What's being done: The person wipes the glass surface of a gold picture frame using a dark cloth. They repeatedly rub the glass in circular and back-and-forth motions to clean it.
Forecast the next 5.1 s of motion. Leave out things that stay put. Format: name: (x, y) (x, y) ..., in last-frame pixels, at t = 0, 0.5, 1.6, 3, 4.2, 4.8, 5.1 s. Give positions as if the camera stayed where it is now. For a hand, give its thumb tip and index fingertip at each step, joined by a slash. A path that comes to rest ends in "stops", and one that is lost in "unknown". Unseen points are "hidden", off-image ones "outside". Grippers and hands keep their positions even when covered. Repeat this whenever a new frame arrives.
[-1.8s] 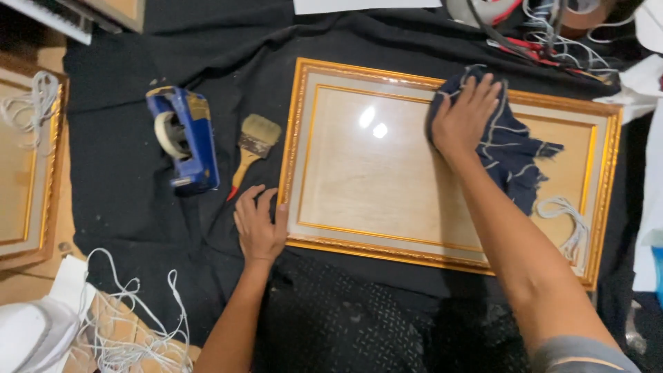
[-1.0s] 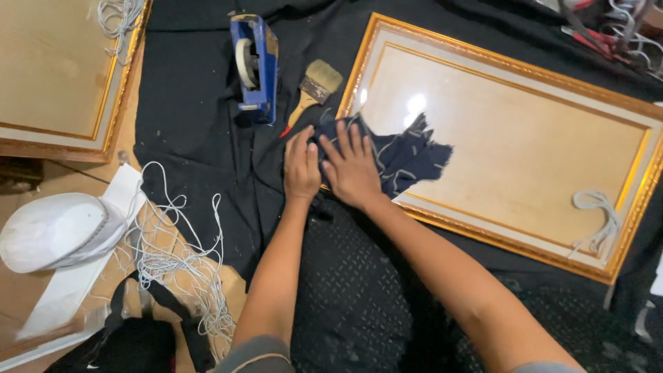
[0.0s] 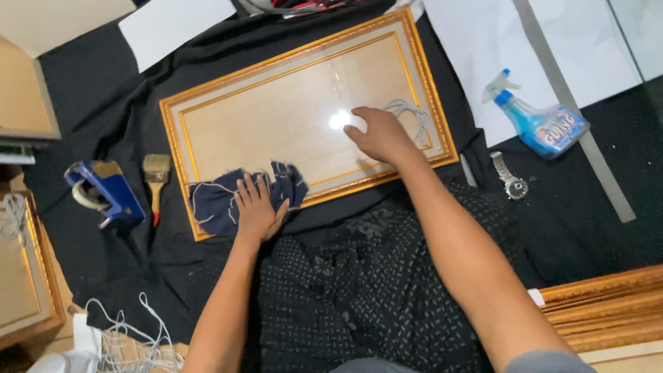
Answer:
dark navy checked cloth: (247, 197) (361, 152) (374, 50) (387, 55) (246, 204) (341, 170) (366, 152)
left hand: (289, 200)/(258, 178) (408, 175)/(393, 137) (420, 60)/(411, 23) (416, 42)/(400, 11) (251, 192)/(214, 202) (390, 174)/(353, 146) (422, 167)/(392, 128)
right hand: (348, 127)/(352, 111) (352, 103)/(356, 95) (393, 67)/(403, 64) (385, 68)/(393, 69) (411, 103)/(432, 97) (396, 98)/(415, 100) (396, 94)/(413, 97)

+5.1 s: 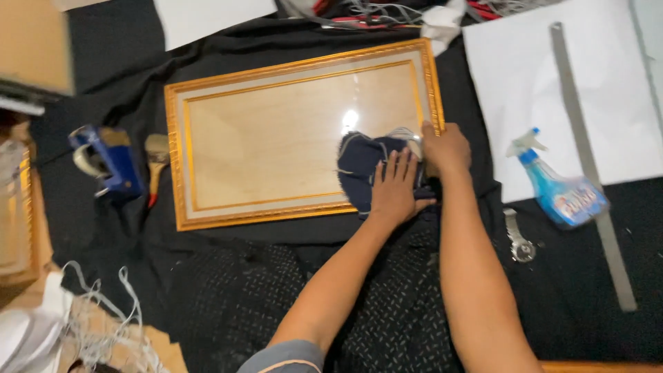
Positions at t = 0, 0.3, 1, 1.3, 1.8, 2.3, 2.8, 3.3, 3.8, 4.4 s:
dark navy checked cloth: (381, 174) (288, 195) (224, 195) (212, 131) (200, 104) (300, 66) (383, 57) (389, 118) (363, 187) (202, 200)
left hand: (434, 203)/(413, 157) (309, 211)/(285, 169) (223, 176)/(193, 150) (211, 113)/(183, 89) (208, 80)/(188, 75) (339, 53)/(332, 44) (426, 45)/(423, 28) (436, 146)/(431, 118) (367, 201)/(368, 174) (218, 196)/(181, 187)
right hand: (425, 125)/(440, 130) (418, 126)/(443, 131) (416, 127)/(450, 129) (415, 119)/(450, 123) (412, 120)/(446, 122) (413, 107)/(438, 111) (423, 88)/(435, 96) (444, 86)/(453, 91) (412, 114)/(423, 113) (406, 121)/(420, 119)

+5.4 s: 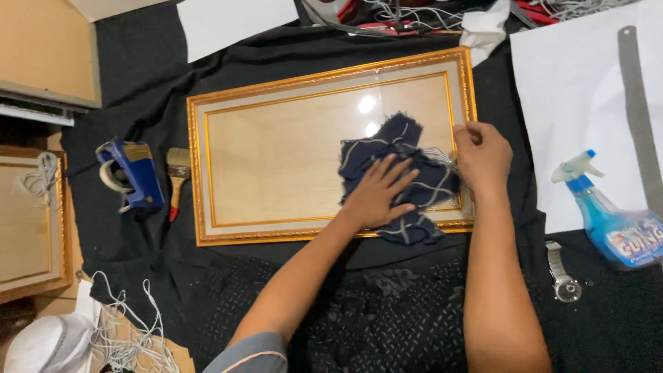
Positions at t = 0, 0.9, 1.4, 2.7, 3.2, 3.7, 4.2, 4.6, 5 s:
dark navy checked cloth: (396, 176) (354, 169) (407, 150) (409, 103) (417, 84) (273, 112) (211, 163) (211, 192) (236, 190)
left hand: (415, 209)/(419, 171) (405, 165)/(368, 141) (425, 168)/(426, 129) (454, 129)/(450, 90) (451, 87)/(443, 51) (286, 108)/(270, 79) (231, 178)/(208, 150) (232, 241)/(216, 207) (265, 237)/(254, 198)
right hand: (458, 127)/(469, 126) (457, 124)/(466, 124) (451, 127)/(459, 125) (447, 116)/(452, 115) (452, 124)/(455, 122) (451, 139)/(460, 141) (446, 138)/(457, 138) (457, 137)/(470, 134) (449, 133)/(458, 128)

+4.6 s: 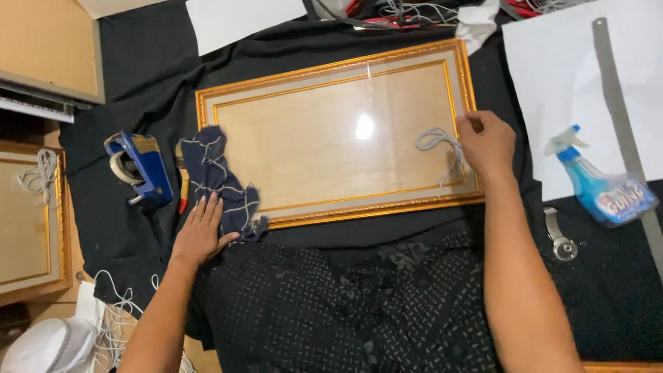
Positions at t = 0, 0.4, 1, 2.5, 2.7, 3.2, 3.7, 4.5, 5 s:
dark navy checked cloth: (218, 186) (244, 182) (379, 170) (401, 153) (405, 158) (402, 85) (395, 100) (387, 139) (385, 86)
left hand: (239, 235)/(222, 201) (273, 228)/(261, 190) (423, 204)/(408, 169) (433, 213)/(431, 173) (440, 205)/(430, 173) (428, 83)/(402, 56) (424, 141)/(413, 104) (410, 139)/(384, 119) (406, 84)/(382, 56)
right hand: (459, 118)/(469, 116) (452, 113)/(458, 110) (438, 104)/(440, 102) (444, 99)/(448, 99) (444, 115)/(447, 115) (444, 104)/(445, 105) (439, 109)/(443, 109) (434, 118)/(440, 119) (431, 109)/(435, 111)

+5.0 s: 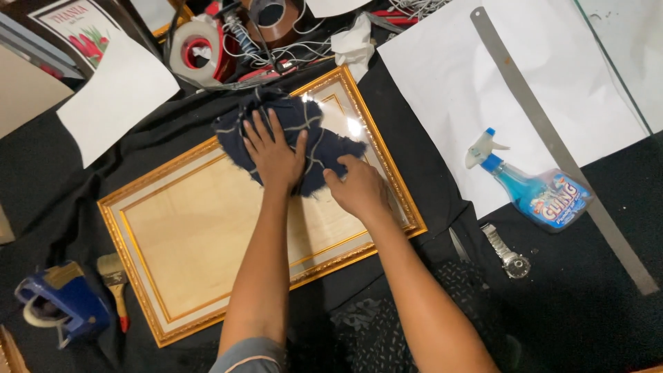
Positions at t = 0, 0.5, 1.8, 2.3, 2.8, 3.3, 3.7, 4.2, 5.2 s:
dark navy checked cloth: (285, 142) (292, 236) (270, 207) (283, 241) (255, 162) (258, 227) (257, 276) (267, 249) (253, 236)
left hand: (306, 134)/(271, 112) (341, 281)/(317, 245) (314, 244)/(289, 212) (311, 260)/(286, 237) (260, 142)/(227, 125) (300, 255)/(273, 226) (251, 305)/(233, 278) (200, 330)/(146, 314) (200, 332)/(145, 317)
right hand: (326, 171)/(338, 162) (334, 191)/(348, 177) (322, 191)/(336, 177) (325, 200)/(341, 184) (318, 184)/(329, 171) (317, 196)/(329, 179) (292, 290)/(287, 263) (252, 286)/(258, 250) (240, 267)/(241, 231)

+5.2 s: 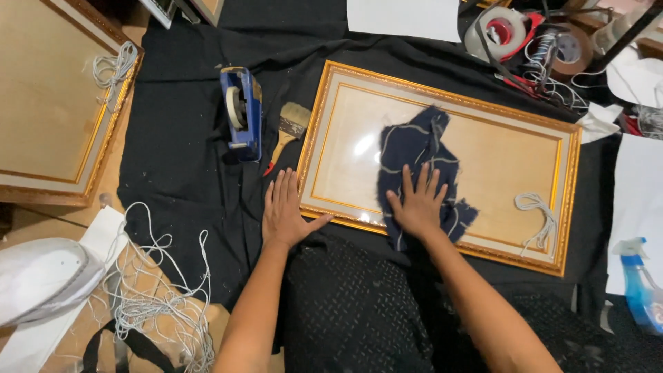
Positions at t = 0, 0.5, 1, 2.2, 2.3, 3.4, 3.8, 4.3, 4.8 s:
dark navy checked cloth: (422, 178) (410, 197) (430, 110) (384, 133) (387, 117) (382, 201) (387, 116) (370, 136) (352, 199)
left hand: (333, 219)/(294, 173) (333, 218)/(295, 173) (333, 217)/(294, 170) (331, 216)/(291, 171) (329, 216)/(289, 170) (328, 219)/(294, 173) (331, 215)/(291, 168) (331, 215)/(292, 173) (317, 215)/(292, 173)
right hand: (388, 193)/(406, 168) (374, 195)/(391, 173) (395, 81)/(414, 69) (347, 124)/(360, 100) (347, 108)/(361, 84) (338, 215)/(338, 191) (344, 101)/(360, 79) (326, 147)/(335, 119) (305, 218)/(301, 195)

